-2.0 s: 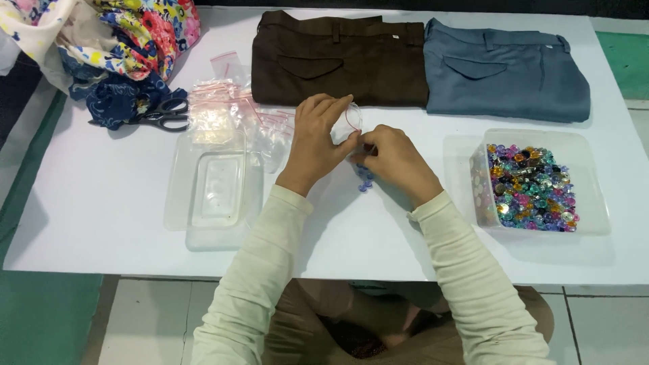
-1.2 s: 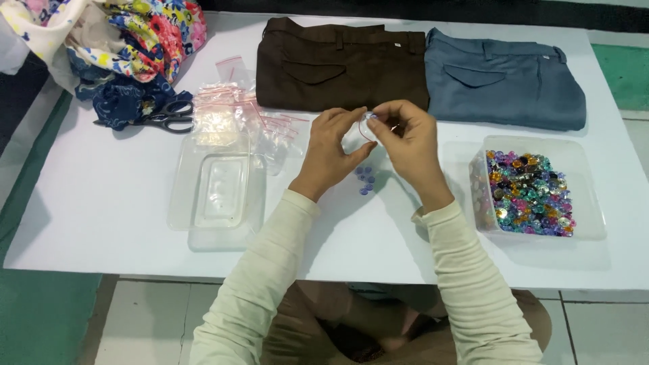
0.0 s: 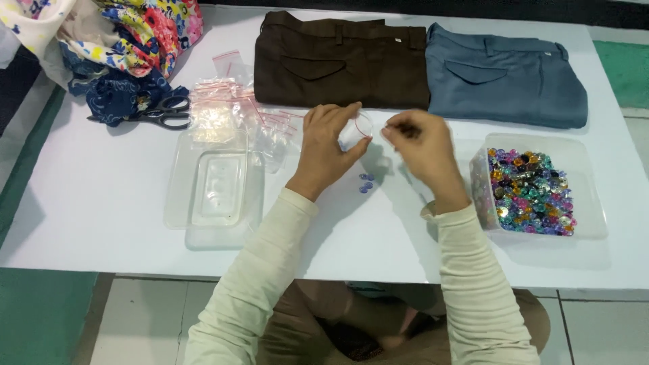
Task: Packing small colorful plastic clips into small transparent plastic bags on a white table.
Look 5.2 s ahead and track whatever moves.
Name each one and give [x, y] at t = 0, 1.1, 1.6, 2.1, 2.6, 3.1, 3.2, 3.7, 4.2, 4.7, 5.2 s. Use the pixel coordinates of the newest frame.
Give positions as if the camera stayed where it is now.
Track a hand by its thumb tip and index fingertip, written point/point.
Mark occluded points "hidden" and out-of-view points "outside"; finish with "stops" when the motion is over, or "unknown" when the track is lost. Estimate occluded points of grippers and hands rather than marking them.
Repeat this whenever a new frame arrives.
small clear zip bag: [355, 130] [352, 126] [358, 132] [366, 142] [367, 143] [355, 127] [355, 126] [359, 132] [369, 141] stops
small purple plastic clips: [366, 176] [361, 177] [383, 139] [380, 127] [379, 126] hidden hidden hidden hidden hidden hidden
small purple plastic clips: [366, 188] [366, 188] [366, 188] [366, 188] [366, 188] [366, 188] [368, 188] [396, 125] [382, 127] hidden hidden
left hand: [367, 140]/[360, 106] [368, 133]/[358, 101] [369, 139]/[364, 108] [381, 149]/[377, 121] [382, 150]/[377, 121] [373, 131]/[361, 106] [373, 132]/[363, 106] [372, 138]/[364, 110] [381, 146]/[375, 118] [387, 145]/[378, 116] [375, 124]/[370, 113]
right hand: [388, 131]/[386, 124] [359, 178]/[366, 166] [385, 145]/[384, 133] [380, 131]/[381, 125] [389, 130]/[379, 122] [372, 190]/[375, 168] [364, 198]/[365, 174] [393, 131]/[393, 121] [380, 132]/[381, 124] [401, 118]/[398, 117] [378, 139]/[374, 132]

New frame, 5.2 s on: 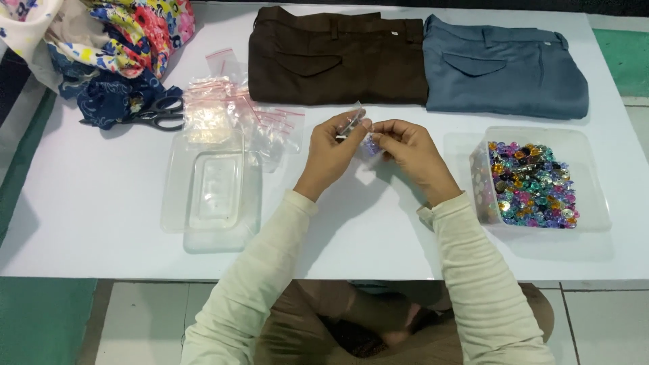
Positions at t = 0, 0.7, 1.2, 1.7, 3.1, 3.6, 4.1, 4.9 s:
small clear zip bag: [365, 138] [368, 150] [367, 148] [360, 149] [347, 161] [325, 198] [337, 186] [289, 162]
left hand: [368, 122]/[364, 111] [345, 139]/[343, 138] [348, 145]/[344, 130] [347, 146]/[340, 126] [326, 158]/[331, 155] [320, 179]/[322, 162] [319, 168]/[328, 158] [258, 158]/[262, 157]
right hand: [373, 137]/[369, 129] [397, 125]/[403, 110] [368, 146]/[362, 131] [360, 182]/[369, 143] [354, 156]/[358, 145] [323, 179]/[322, 167] [363, 163]/[360, 166] [306, 152]/[308, 143]

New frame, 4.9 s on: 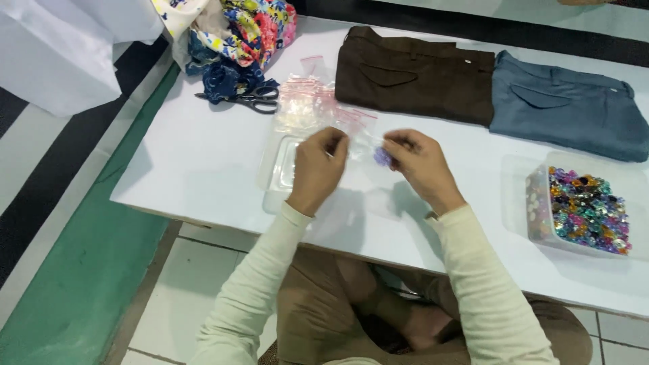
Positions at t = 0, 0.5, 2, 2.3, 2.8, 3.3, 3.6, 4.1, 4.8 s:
small clear zip bag: [369, 148] [297, 143] [300, 153] stops
left hand: [346, 139]/[348, 140] [277, 138]/[273, 136] [366, 164]/[363, 150] [439, 208]/[438, 181] [531, 197]/[537, 184] [540, 177]/[549, 173] [562, 194]/[565, 194] [566, 206]/[575, 202] [577, 201]/[598, 191]
right hand: [384, 142]/[385, 137] [307, 130]/[308, 117] [375, 167]/[375, 154] [451, 211]/[455, 194] [573, 224]/[572, 205] [551, 188]/[558, 185] [614, 205]/[595, 197] [623, 222]/[609, 209] [634, 221]/[618, 211]

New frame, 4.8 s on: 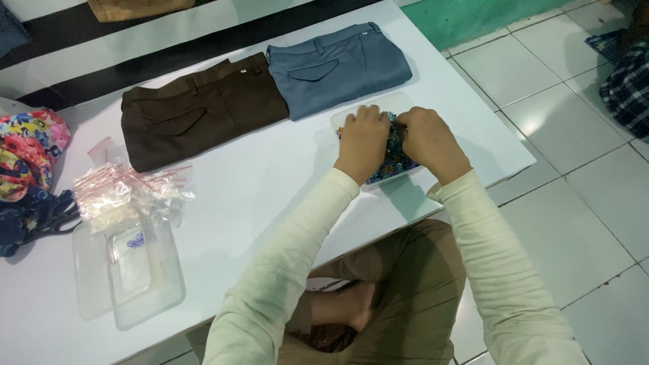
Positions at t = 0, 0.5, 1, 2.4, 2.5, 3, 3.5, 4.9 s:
small purple plastic clip: hidden hidden hidden hidden hidden hidden [393, 135] [244, 168]
left hand: [375, 136]/[382, 121] [380, 140]/[379, 140] [382, 136]/[383, 141] [368, 154]/[370, 154] [371, 149]/[372, 150] [386, 148]/[387, 146] [377, 141]/[385, 140] [235, 178]/[231, 167]
right hand: [411, 131]/[401, 128] [419, 147]/[411, 128] [414, 132]/[406, 132] [403, 147]/[388, 141] [404, 143]/[387, 137] [408, 141]/[398, 133] [404, 139]/[395, 132] [250, 172]/[245, 160]

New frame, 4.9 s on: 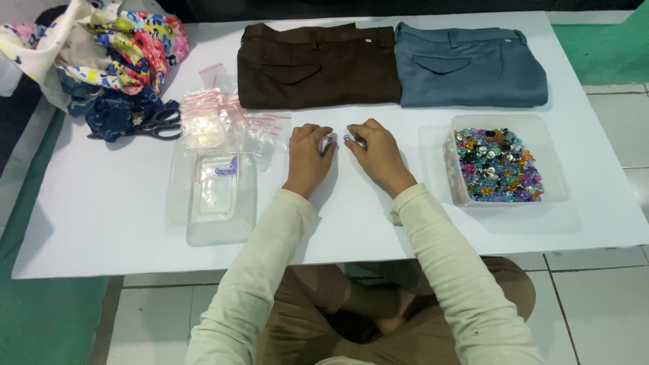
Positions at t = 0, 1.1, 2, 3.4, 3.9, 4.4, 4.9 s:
left hand: [331, 143]/[330, 131] [461, 161]/[465, 165] [473, 147]/[480, 143] [467, 157]/[470, 162] [469, 148]/[477, 145] [468, 147]/[471, 149] [461, 154]/[466, 154]
right hand: [350, 143]/[349, 130] [480, 187]/[482, 187] [518, 161]/[503, 143] [520, 161]/[509, 154] [510, 155]/[499, 140] [515, 163]/[503, 149] [490, 142]/[493, 135]

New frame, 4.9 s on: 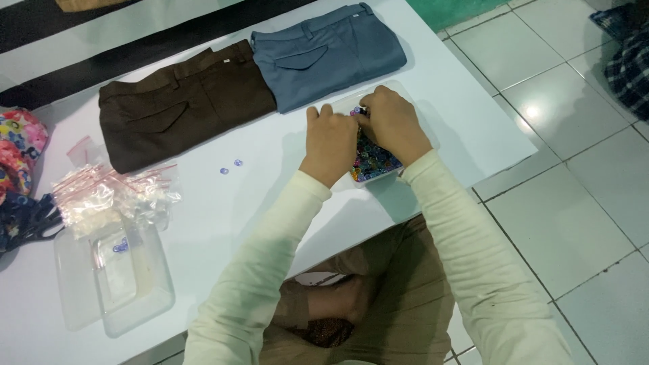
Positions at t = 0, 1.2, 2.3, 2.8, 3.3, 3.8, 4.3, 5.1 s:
small purple plastic clip: hidden hidden hidden hidden hidden [335, 147] [232, 187] [230, 179]
small purple plastic clip: hidden hidden hidden hidden hidden hidden [253, 173] [232, 177]
left hand: [343, 138]/[346, 136] [357, 120]/[356, 125] [347, 142]/[351, 140] [354, 139]/[359, 140] [365, 142]/[367, 142] [330, 152]/[337, 145] [230, 191]/[229, 185] [232, 184]/[230, 180]
right hand: [362, 117]/[364, 109] [389, 121]/[378, 122] [396, 126]/[385, 121] [389, 130]/[374, 123] [390, 131]/[375, 124] [384, 129]/[374, 120] [256, 176]/[247, 170] [238, 179]/[231, 170]

